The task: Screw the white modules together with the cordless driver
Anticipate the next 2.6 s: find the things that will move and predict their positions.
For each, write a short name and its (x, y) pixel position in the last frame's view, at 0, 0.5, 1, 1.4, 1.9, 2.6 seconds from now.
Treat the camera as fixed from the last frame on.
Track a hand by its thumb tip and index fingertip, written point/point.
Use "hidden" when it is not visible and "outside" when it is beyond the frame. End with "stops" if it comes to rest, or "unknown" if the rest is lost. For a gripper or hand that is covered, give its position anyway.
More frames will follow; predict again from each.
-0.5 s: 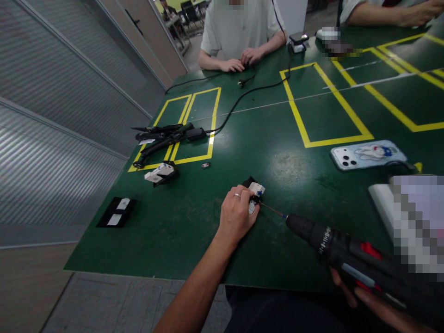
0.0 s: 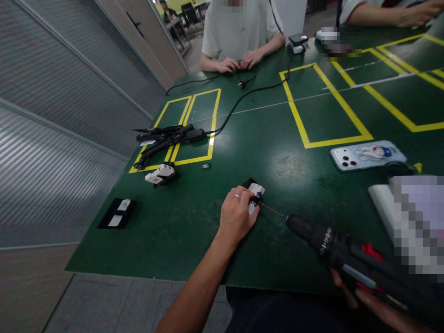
black and red cordless driver: (363, 265) (363, 265) (364, 265) (362, 263) (362, 263) (373, 261)
left hand: (254, 203)/(253, 197) (255, 203)/(254, 196) (262, 207)/(258, 194) (259, 206)/(262, 201) stops

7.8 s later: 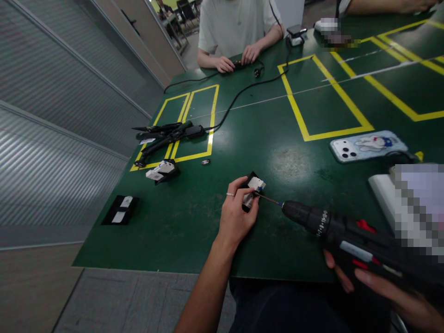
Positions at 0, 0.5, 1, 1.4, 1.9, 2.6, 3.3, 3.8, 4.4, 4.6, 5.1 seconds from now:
black and red cordless driver: (359, 242) (358, 245) (357, 251) (359, 247) (360, 246) (359, 253) (359, 253) (359, 253) (358, 249) stops
right hand: (352, 267)/(335, 257) (353, 270)/(335, 261) (347, 278)/(334, 236) (352, 269)/(336, 260) (360, 272)/(334, 268) (348, 272)/(335, 261) (346, 271)/(329, 267) (340, 270)/(332, 267) (344, 268)/(333, 266) stops

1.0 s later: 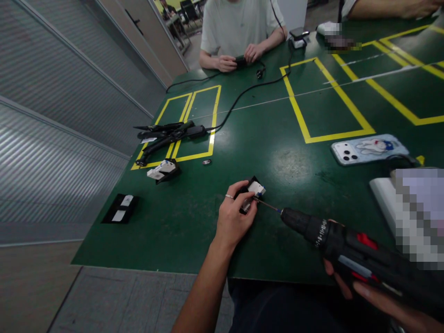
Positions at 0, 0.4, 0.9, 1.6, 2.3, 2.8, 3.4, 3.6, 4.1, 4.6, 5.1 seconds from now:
right hand: (347, 282)/(334, 239) (352, 272)/(336, 263) (360, 276)/(334, 271) (348, 275)/(335, 263) (346, 275)/(329, 270) (340, 273)/(332, 269) (344, 271)/(333, 269) stops

